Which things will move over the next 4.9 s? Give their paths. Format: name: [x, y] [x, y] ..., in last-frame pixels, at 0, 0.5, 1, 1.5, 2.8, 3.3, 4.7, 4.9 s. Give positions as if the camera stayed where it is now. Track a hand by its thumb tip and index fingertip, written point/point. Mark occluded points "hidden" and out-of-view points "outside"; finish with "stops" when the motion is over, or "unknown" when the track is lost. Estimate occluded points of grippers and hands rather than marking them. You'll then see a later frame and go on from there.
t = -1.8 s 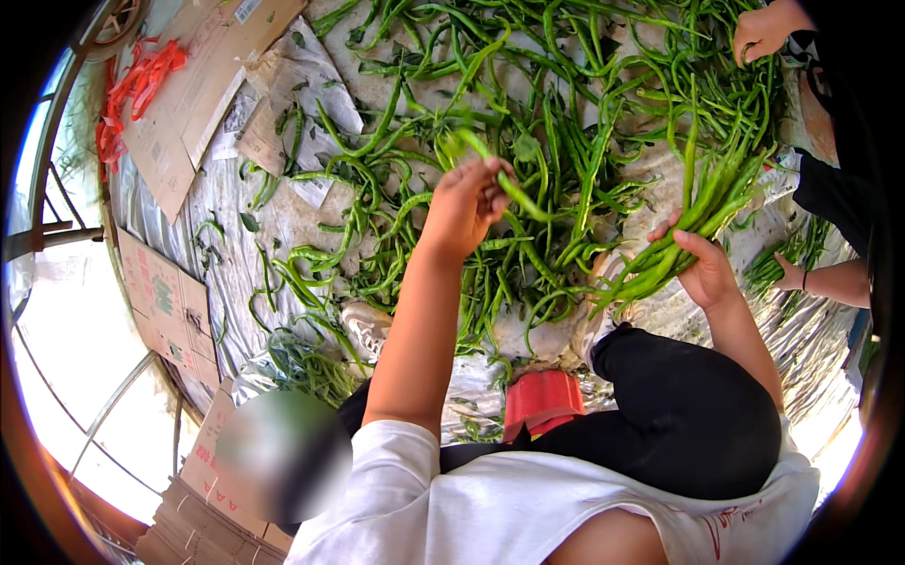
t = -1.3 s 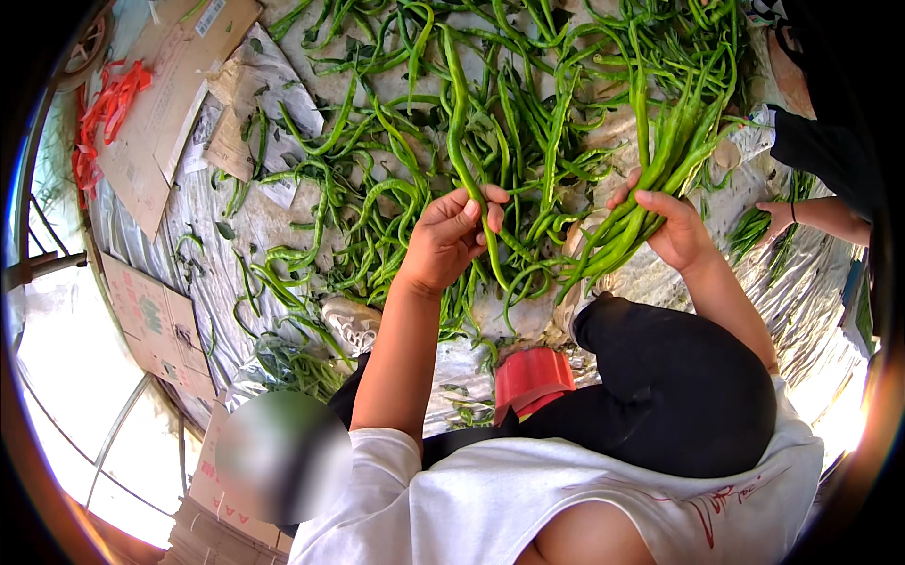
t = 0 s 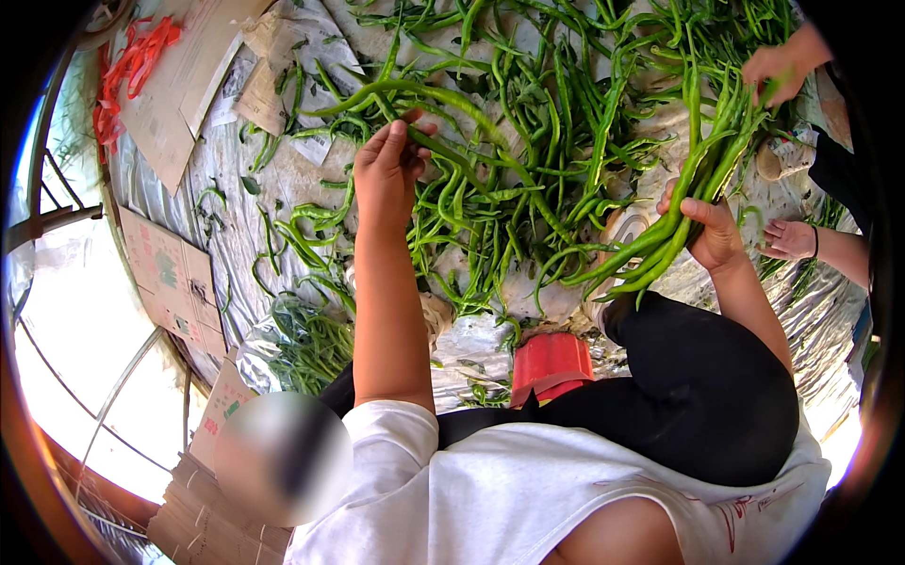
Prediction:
bunch of long green peppers: [689, 205] [662, 193] [685, 186] [691, 195] [679, 186] [708, 206] [699, 199] [703, 192]
long curved green pepper: [431, 96] [606, 130] hidden hidden hidden hidden hidden hidden
left hand: [400, 123]/[417, 114] [595, 170]/[596, 158] [591, 135]/[604, 116] [443, 88]/[447, 76] [641, 230]/[647, 197] [494, 164]/[452, 127] [325, 140]/[341, 117] [315, 138]/[327, 117]
right hand: [686, 205]/[675, 173] [660, 192]/[653, 161] [682, 193]/[678, 152] [686, 207]/[677, 163] [676, 201]/[675, 164] [704, 198]/[704, 166] [699, 190]/[694, 159] [699, 187]/[693, 157]

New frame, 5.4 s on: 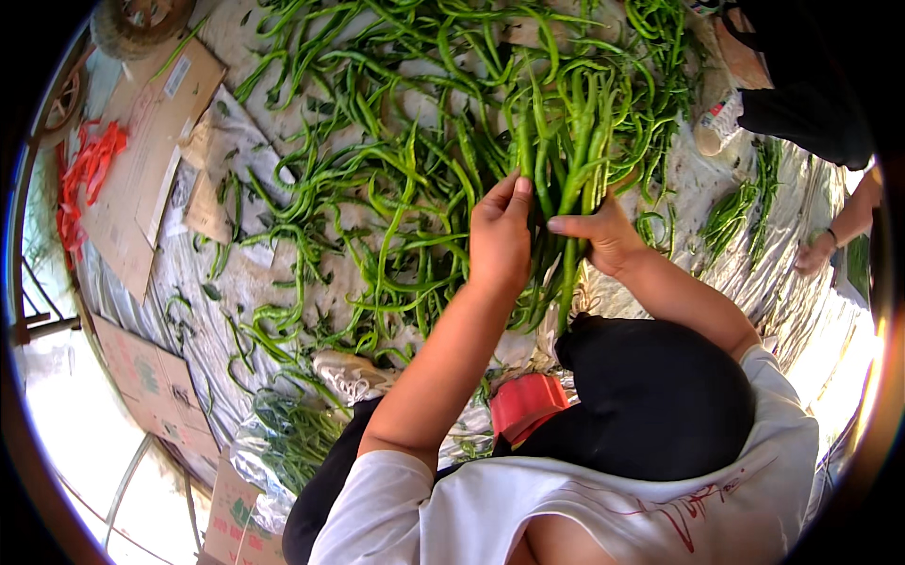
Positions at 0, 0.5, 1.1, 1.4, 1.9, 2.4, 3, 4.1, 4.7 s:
bunch of long green peppers: [561, 198] [586, 196] [662, 191] [684, 201] [722, 237] [748, 301] [771, 289] [808, 373] hidden
left hand: [516, 179]/[520, 166] [572, 201]/[563, 166] [505, 251]/[514, 255] [497, 275]/[498, 266] [653, 335]/[633, 319] [459, 304]/[454, 294] [484, 277]/[477, 267] [580, 348]/[577, 317] unknown
right hand: [556, 223]/[551, 179] [573, 236]/[564, 189] [691, 171]/[672, 142] [723, 181]/[704, 148] [765, 220]/[751, 191] [768, 290]/[764, 280] [757, 291]/[769, 277] [788, 379]/[810, 350] unknown

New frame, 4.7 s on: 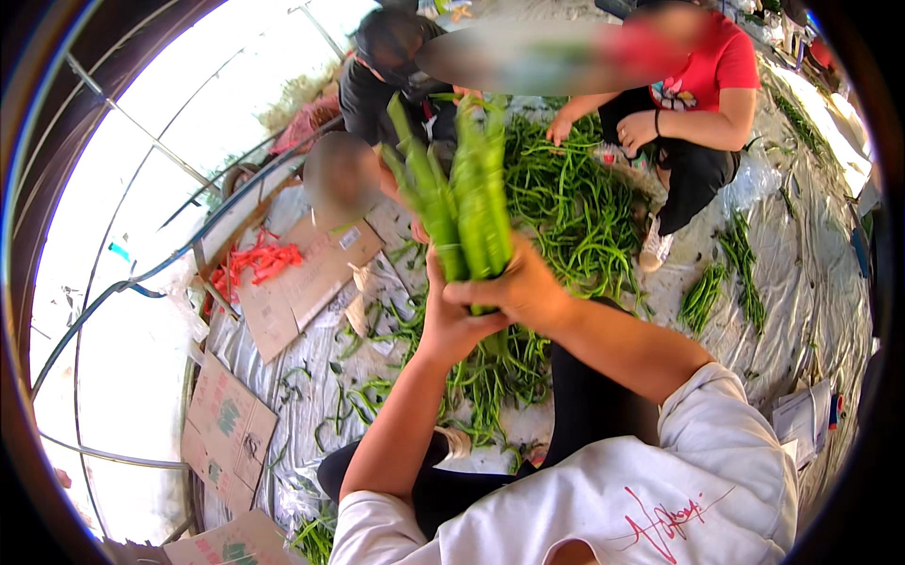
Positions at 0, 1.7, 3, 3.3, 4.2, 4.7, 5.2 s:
bunch of long green peppers: [470, 247] [379, 251] [381, 263] [380, 256] [318, 195] hidden hidden
left hand: [509, 312]/[455, 239] [367, 243]/[371, 241] [392, 251]/[385, 249] [383, 242]/[362, 245] [375, 287]/[374, 290] [483, 354]/[464, 339] [480, 323]/[476, 314]

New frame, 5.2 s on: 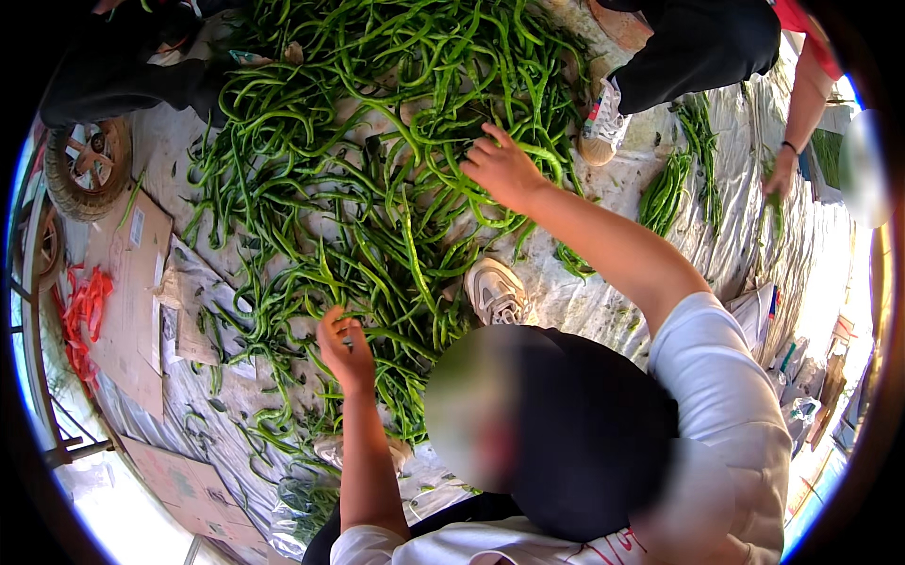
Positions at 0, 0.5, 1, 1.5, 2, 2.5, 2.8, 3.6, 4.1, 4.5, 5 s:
bunch of long green peppers: hidden [346, 262] [358, 303] [358, 281] [351, 294] [343, 315] [345, 314] [342, 307] [335, 301] [351, 311] [305, 317]
long curved green pepper: hidden hidden hidden hidden [514, 141] [484, 192] hidden hidden hidden hidden hidden
long straight green pepper: hidden hidden hidden hidden hidden hidden hidden hidden [437, 115] [490, 122] [288, 302]
left hand: [354, 321]/[342, 308] [296, 283]/[308, 267] [302, 268]/[315, 253] [337, 256]/[354, 251] [319, 265]/[337, 257] [301, 289]/[315, 282] [308, 287]/[322, 282] [314, 285]/[325, 282] [303, 276]/[315, 273] [324, 278]/[340, 277] [276, 288]/[296, 274]
right hand: [489, 175]/[472, 165] [452, 172]/[453, 143] [496, 114]/[475, 114] [462, 183]/[468, 176] [510, 119]/[497, 121] [524, 208]/[516, 204] [484, 182]/[476, 173] [449, 56]/[485, 62] [427, 143]/[423, 143] [480, 133]/[458, 143] [401, 142]/[408, 141]

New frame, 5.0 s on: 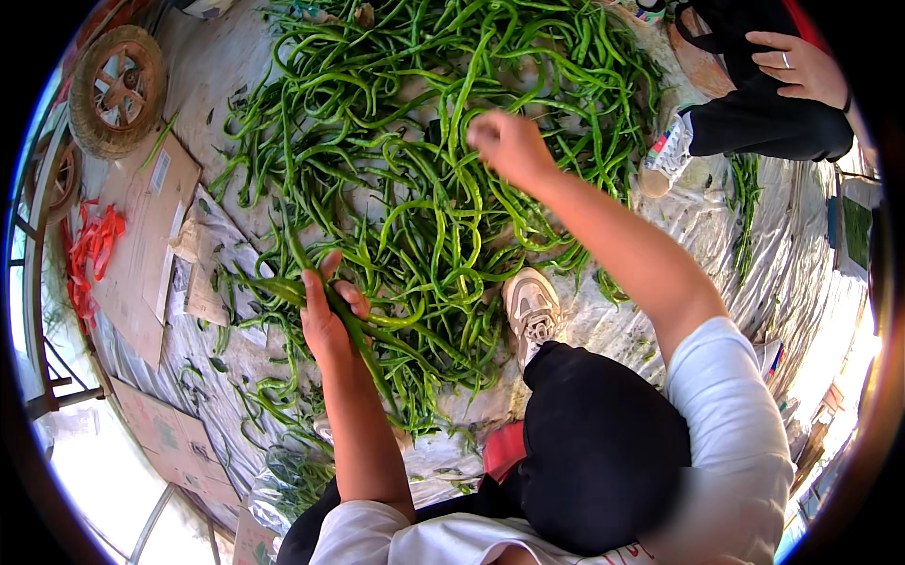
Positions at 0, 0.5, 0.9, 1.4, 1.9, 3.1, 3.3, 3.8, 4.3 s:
bunch of long green peppers: [339, 308] [341, 296] [395, 284] [368, 285] [372, 279] [388, 272] [370, 271] [382, 279] [397, 282]
long curved green pepper: hidden hidden hidden hidden hidden [480, 38] [531, 23] [474, 205] hidden
left hand: [312, 274]/[334, 261] [342, 268]/[342, 274] [381, 244]/[396, 231] [351, 252]/[353, 242] [367, 248]/[371, 241] [400, 255]/[394, 244] [384, 259]/[379, 248] [396, 263]/[391, 253] [418, 286]/[415, 264]
right hand: [465, 138]/[470, 138] [453, 99]/[445, 98] [441, 268]/[407, 273] [560, 88]/[561, 67] [558, 139]/[557, 128] [474, 75]/[487, 83] [501, 68]/[491, 57] [522, 164]/[491, 166] [450, 226]/[447, 208]

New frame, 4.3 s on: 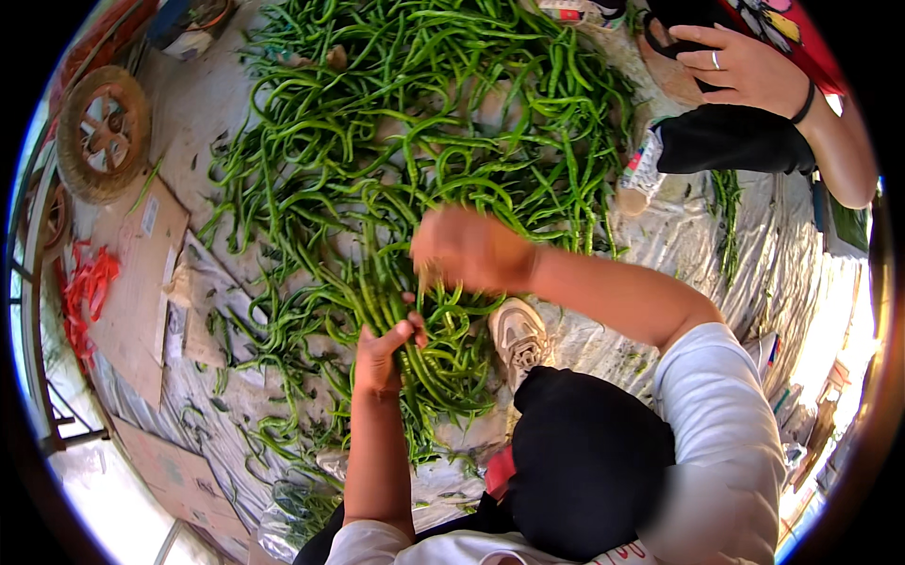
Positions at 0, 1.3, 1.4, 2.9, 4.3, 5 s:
bunch of long green peppers: [389, 322] [380, 334] [381, 334] [383, 334] [324, 366] [340, 363]
left hand: [409, 325]/[406, 303] [384, 313]/[383, 296] [383, 313]/[381, 297] [383, 315]/[379, 300] [322, 350]/[317, 330] [341, 347]/[336, 328]
right hand: [437, 267]/[433, 250] [533, 208]/[549, 196] [547, 185]/[563, 172] [568, 135]/[576, 142] [509, 229]/[501, 214] [492, 206]/[487, 207]

